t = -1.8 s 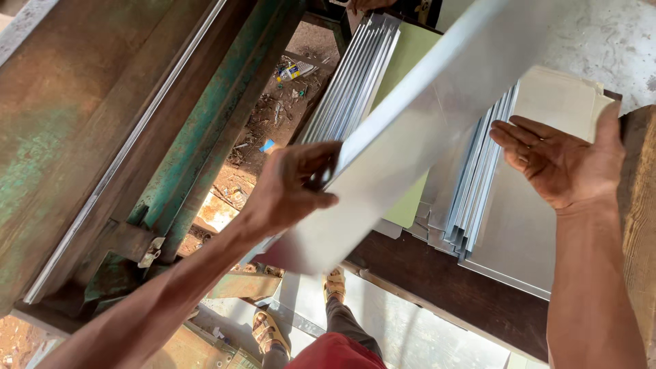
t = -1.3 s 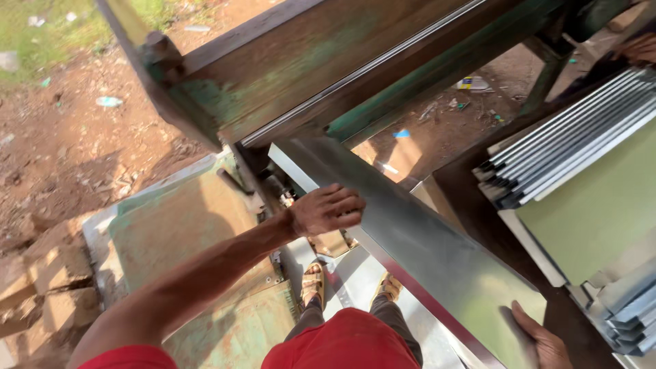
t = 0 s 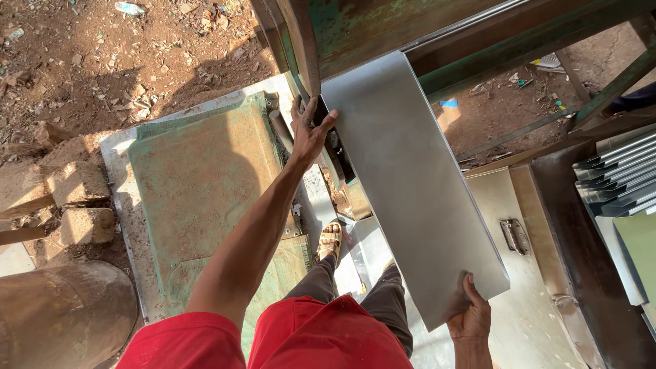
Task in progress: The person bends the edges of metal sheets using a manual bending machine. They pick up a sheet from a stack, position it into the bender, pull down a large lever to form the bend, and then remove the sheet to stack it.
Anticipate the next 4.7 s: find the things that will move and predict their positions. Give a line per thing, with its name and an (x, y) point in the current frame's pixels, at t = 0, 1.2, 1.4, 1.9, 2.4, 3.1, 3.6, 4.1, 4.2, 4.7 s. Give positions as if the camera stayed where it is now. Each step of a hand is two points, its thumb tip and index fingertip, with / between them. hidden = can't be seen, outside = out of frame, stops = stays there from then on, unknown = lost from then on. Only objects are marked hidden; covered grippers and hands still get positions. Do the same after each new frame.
silver flanged metal sheet: (412, 187) (408, 179) (408, 178) (433, 201) (487, 162) outside outside outside outside hidden
metal sheet with one green face: (642, 246) (642, 246) (642, 246) (642, 246) (642, 246) (642, 246) (632, 214) outside (655, 248) (485, 222)
left hand: (336, 115)/(315, 96) (333, 112)/(316, 94) (332, 111)/(317, 98) (326, 121)/(307, 102) (358, 131)/(359, 90) (645, 243)/(631, 219) (569, 192)/(591, 172) (541, 192)/(585, 181) (516, 191)/(567, 188) (396, 191)/(421, 181)
right hand: (468, 276)/(469, 267) (459, 270)/(465, 263) (459, 269)/(465, 262) (502, 291)/(505, 278) (642, 183)/(644, 157) (600, 273)/(636, 264) (648, 330)/outside outside outside (606, 283)/(589, 279)

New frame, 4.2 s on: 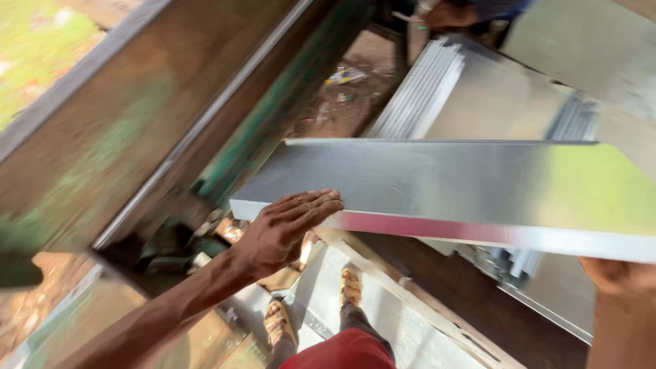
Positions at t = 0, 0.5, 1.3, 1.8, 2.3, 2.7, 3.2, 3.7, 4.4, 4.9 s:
metal sheet with one green face: (451, 193) (341, 242) (284, 256) (277, 252) (274, 251) (275, 252) (274, 251) (304, 262) (241, 140) (582, 166)
left hand: (309, 223)/(337, 200) (230, 277)/(240, 257) (174, 231)/(159, 223) (165, 231)/(162, 223) (164, 232)/(165, 224) (166, 232)/(165, 222) (164, 231)/(157, 218) (168, 248)/(146, 233) (173, 249)/(159, 215) (475, 216)/(463, 189)
right hand: (633, 166)/(563, 166) (472, 223)/(467, 222) (371, 310)/(377, 286) (362, 308)/(370, 286) (366, 301)/(371, 285) (366, 301)/(371, 285) (364, 302)/(369, 285) (407, 301)/(410, 286) (238, 252)/(247, 194) (504, 270)/(529, 255)

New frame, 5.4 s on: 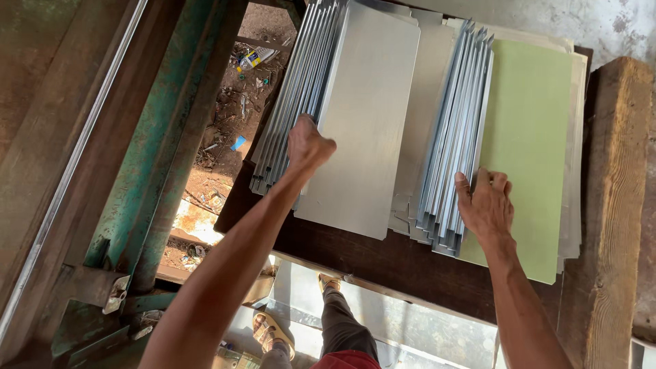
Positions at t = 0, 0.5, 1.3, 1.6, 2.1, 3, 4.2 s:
metal sheet with one green face: (523, 159) (526, 91) hidden hidden hidden hidden hidden
silver flanged metal sheet: (364, 121) (270, 284) (191, 352) (177, 352) (170, 345) (183, 330) outside
left hand: (322, 153)/(317, 132) (211, 268)/(236, 249) (83, 324)/(59, 323) (68, 323)/(67, 312) (55, 329)/(71, 308) (62, 325)/(71, 307) (96, 362)/(44, 337)
right hand: (463, 178)/(486, 170) (544, 116)/(473, 116) (343, 312)/(343, 281) (334, 310)/(335, 285) (326, 317)/(328, 288) (325, 310)/(328, 286) (232, 344)/(239, 296)

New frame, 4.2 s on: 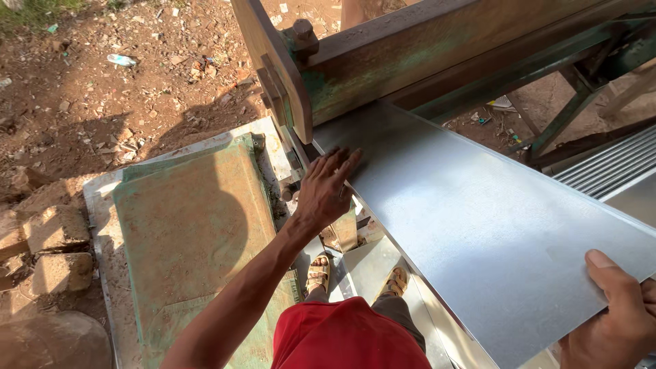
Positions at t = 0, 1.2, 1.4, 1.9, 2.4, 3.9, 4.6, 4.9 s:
silver flanged metal sheet: (482, 220) outside outside stops
silver flanged metal sheet: (638, 203) (591, 224) (618, 234) (534, 248) (416, 229) (389, 223) (393, 225) (443, 246)
left hand: (342, 186)/(357, 150) (532, 208)/(536, 195) (569, 209)/(578, 197) (430, 225)/(445, 227) (328, 162)/(299, 139) (312, 150)/(303, 142) (311, 149)/(301, 143) (324, 180)/(314, 151)
right hand: (588, 261)/(597, 244) (625, 345)/(643, 361) outside outside/(630, 300) (494, 305)/(479, 297) (451, 302)/(450, 294) (458, 302)/(454, 295) (550, 315)/(553, 301)

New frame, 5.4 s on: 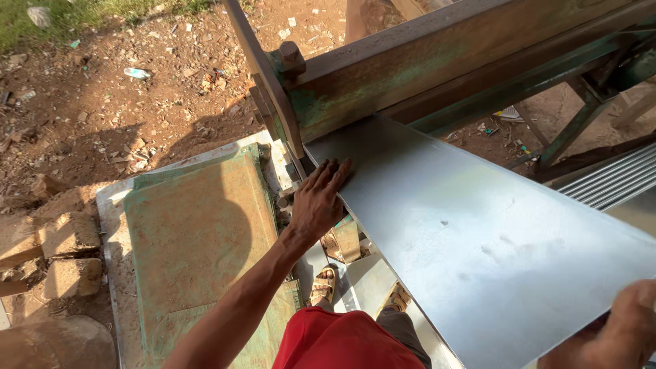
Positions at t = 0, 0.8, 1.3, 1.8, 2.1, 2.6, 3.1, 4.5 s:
silver flanged metal sheet: (477, 231) outside outside outside stops
silver flanged metal sheet: (636, 213) (636, 213) (620, 239) outside (531, 271) (417, 241) (401, 237) (396, 230)
left hand: (332, 193)/(345, 158) (546, 234)/(561, 198) (534, 217)/(549, 192) (533, 230)/(544, 225) (430, 260)/(468, 259) (334, 191)/(317, 165) (323, 161)/(312, 152) (317, 155)/(310, 148)
right hand: (620, 278)/(581, 251) outside (652, 360)/outside outside outside/(627, 351) (488, 321)/(479, 309) (448, 327)/(453, 313) (446, 319)/(454, 312)

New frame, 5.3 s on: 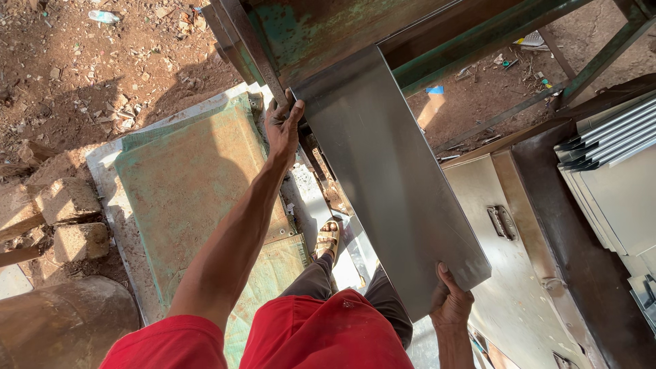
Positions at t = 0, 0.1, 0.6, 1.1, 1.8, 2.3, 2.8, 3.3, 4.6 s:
silver flanged metal sheet: (390, 182) (391, 182) (495, 190) (498, 128) outside outside outside hidden hidden
silver flanged metal sheet: (623, 203) (623, 203) (623, 203) (623, 203) (623, 203) outside outside (440, 222) (386, 199)
left hand: (301, 106)/(297, 99) (300, 104)/(298, 101) (313, 141)/(301, 115) (344, 125)/(346, 75) (638, 210)/(637, 167) (554, 145)/(556, 138) (481, 175)/(524, 171) (330, 164)/(318, 136) (301, 115)/(299, 116)
right hand: (443, 268)/(451, 260) (444, 267)/(451, 259) (555, 288)/(548, 277) outside outside (655, 296)/outside outside (538, 289)/(513, 273) (457, 276)/(460, 267)

